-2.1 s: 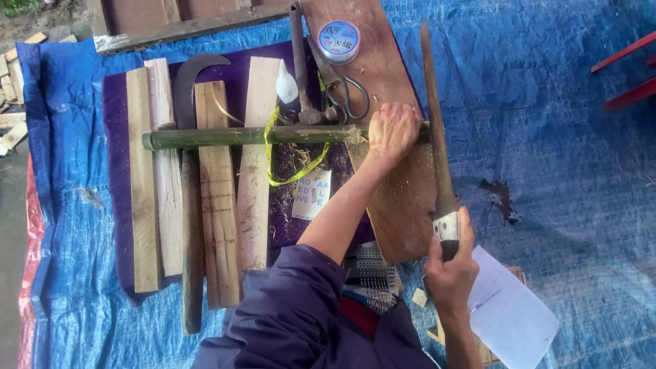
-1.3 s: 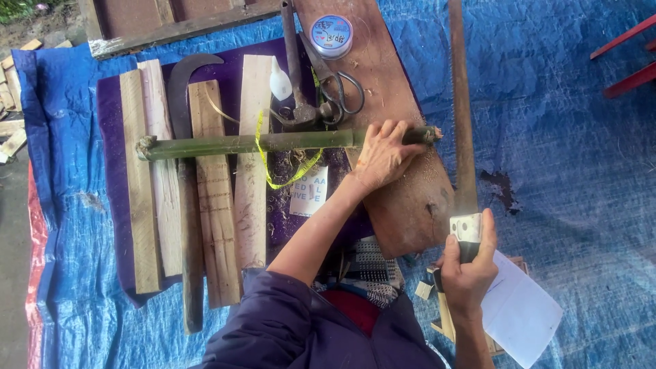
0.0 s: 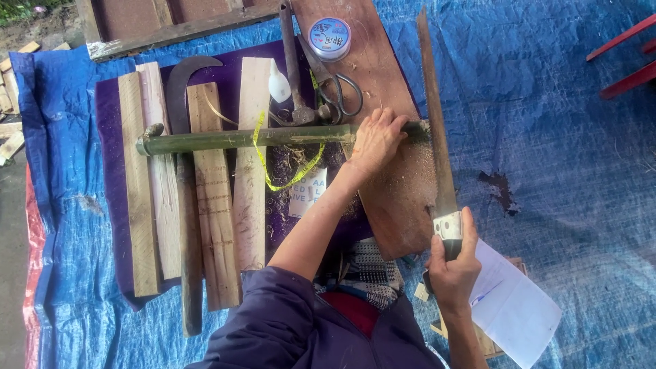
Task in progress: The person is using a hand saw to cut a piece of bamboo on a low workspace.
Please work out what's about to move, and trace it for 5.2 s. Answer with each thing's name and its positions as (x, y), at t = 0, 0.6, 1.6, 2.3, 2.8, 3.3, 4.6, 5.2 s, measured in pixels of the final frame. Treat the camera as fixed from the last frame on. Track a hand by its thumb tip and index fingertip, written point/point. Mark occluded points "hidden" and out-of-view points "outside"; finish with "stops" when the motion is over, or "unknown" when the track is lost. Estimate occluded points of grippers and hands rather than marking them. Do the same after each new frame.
hand saw: (444, 174) (439, 175) (435, 172) (435, 180) (434, 173) (432, 162) stops
left hand: (403, 133)/(404, 120) (404, 134)/(403, 120) (410, 110)/(400, 122) (411, 113)/(400, 125) (410, 117)/(401, 125) (411, 119)/(401, 127) (412, 113)/(399, 119) (411, 112)/(400, 120)
right hand: (438, 237)/(467, 209) (432, 236)/(462, 209) (427, 232)/(455, 203) (428, 242)/(457, 209) (427, 231)/(452, 197) (428, 222)/(449, 189) (421, 216)/(445, 181) (422, 220)/(447, 183)

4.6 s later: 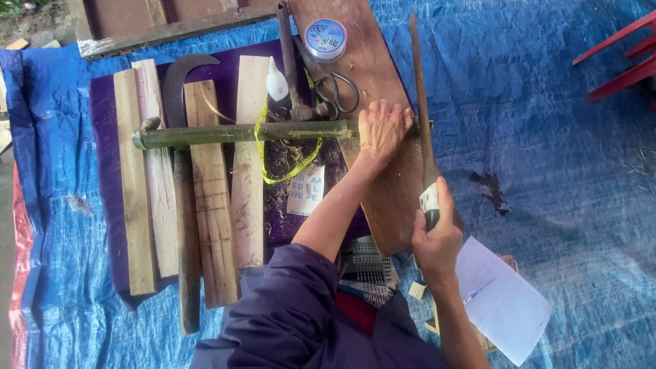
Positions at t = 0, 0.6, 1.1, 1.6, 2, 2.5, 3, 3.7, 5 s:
hand saw: (426, 154) (427, 153) (432, 181) (431, 158) (430, 154) (432, 168) (435, 175) (433, 173) (430, 163)
right hand: (418, 210)/(441, 175) (419, 214)/(443, 178) (424, 242)/(450, 211) (427, 217)/(451, 186) (426, 213)/(451, 181) (425, 229)/(453, 192) (430, 238)/(458, 202) (428, 233)/(456, 201) (427, 221)/(454, 188)

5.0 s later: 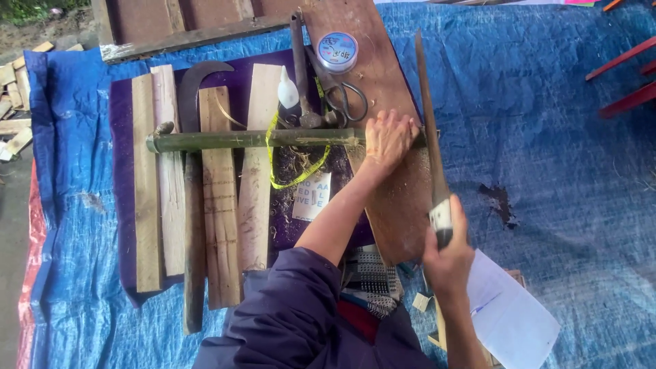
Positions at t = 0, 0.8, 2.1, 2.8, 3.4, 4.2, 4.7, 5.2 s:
left hand: (413, 121)/(401, 128) (412, 122)/(403, 128) (387, 155)/(381, 126) (368, 161)/(366, 147) (380, 158)/(388, 133) (401, 119)/(392, 122) (411, 137)/(398, 133) (413, 136)/(400, 135)
right hand: (431, 229)/(459, 197) (423, 223)/(452, 188) (420, 240)/(453, 207) (415, 241)/(443, 211) (418, 241)/(445, 214) (424, 241)/(452, 207) (429, 242)/(454, 211) (428, 236)/(451, 204)

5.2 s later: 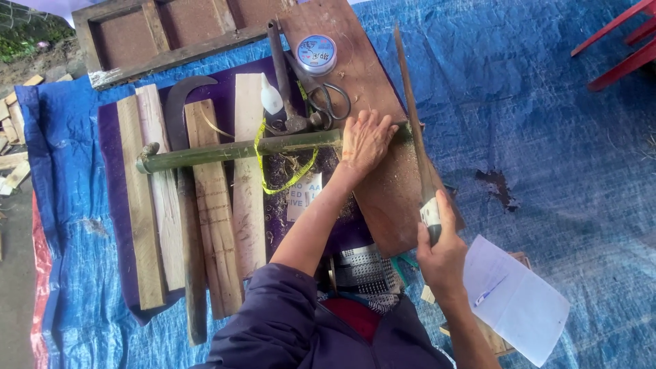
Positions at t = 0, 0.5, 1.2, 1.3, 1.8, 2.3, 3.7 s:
hand saw: (423, 169) (418, 155) (421, 156) (420, 165) (420, 164) (418, 157) (401, 170)
left hand: (397, 129)/(385, 129) (388, 116)/(379, 122) (386, 114)/(378, 122) (387, 114)/(379, 123) (385, 113)/(378, 122) (388, 120)/(379, 124) (275, 131)/(282, 118)
right hand: (419, 225)/(438, 191) (415, 210)/(432, 174) (419, 211)/(436, 176) (416, 223)/(435, 188) (418, 220)/(435, 184) (415, 212)/(428, 177) (396, 228)/(414, 191)

